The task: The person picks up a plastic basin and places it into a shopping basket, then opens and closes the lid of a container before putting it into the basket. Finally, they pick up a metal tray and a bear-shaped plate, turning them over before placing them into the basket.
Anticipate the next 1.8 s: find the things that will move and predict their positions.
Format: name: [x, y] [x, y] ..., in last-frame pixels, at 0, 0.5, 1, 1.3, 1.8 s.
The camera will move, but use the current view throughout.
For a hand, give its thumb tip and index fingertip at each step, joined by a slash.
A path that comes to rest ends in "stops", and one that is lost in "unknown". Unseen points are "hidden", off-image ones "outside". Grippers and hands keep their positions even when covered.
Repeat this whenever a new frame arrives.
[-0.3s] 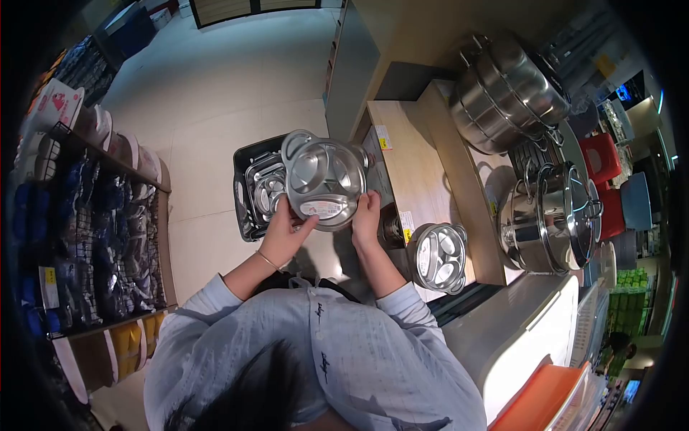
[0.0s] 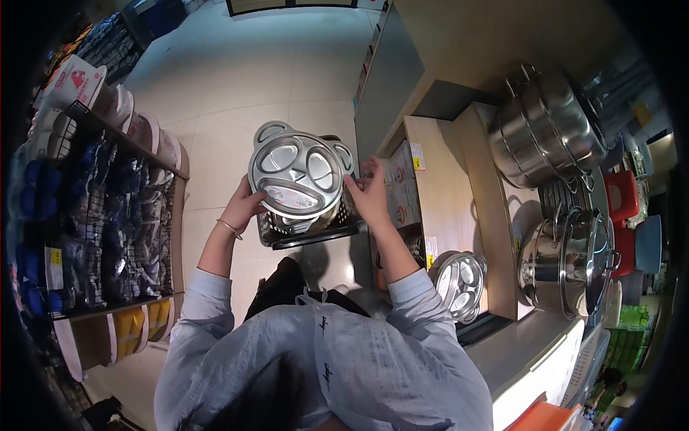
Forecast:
bear-shaped metal divided plate: [296, 175] [283, 165] [292, 190] [294, 196] [295, 198]
left hand: [265, 193]/[262, 173] [266, 164]/[261, 157] [275, 188]/[275, 185] [276, 194]/[275, 191] [278, 198]/[275, 195]
right hand: [349, 177]/[365, 163] [300, 163]/[302, 144] [307, 192]/[304, 188] [306, 196]/[303, 193] [308, 200]/[305, 194]

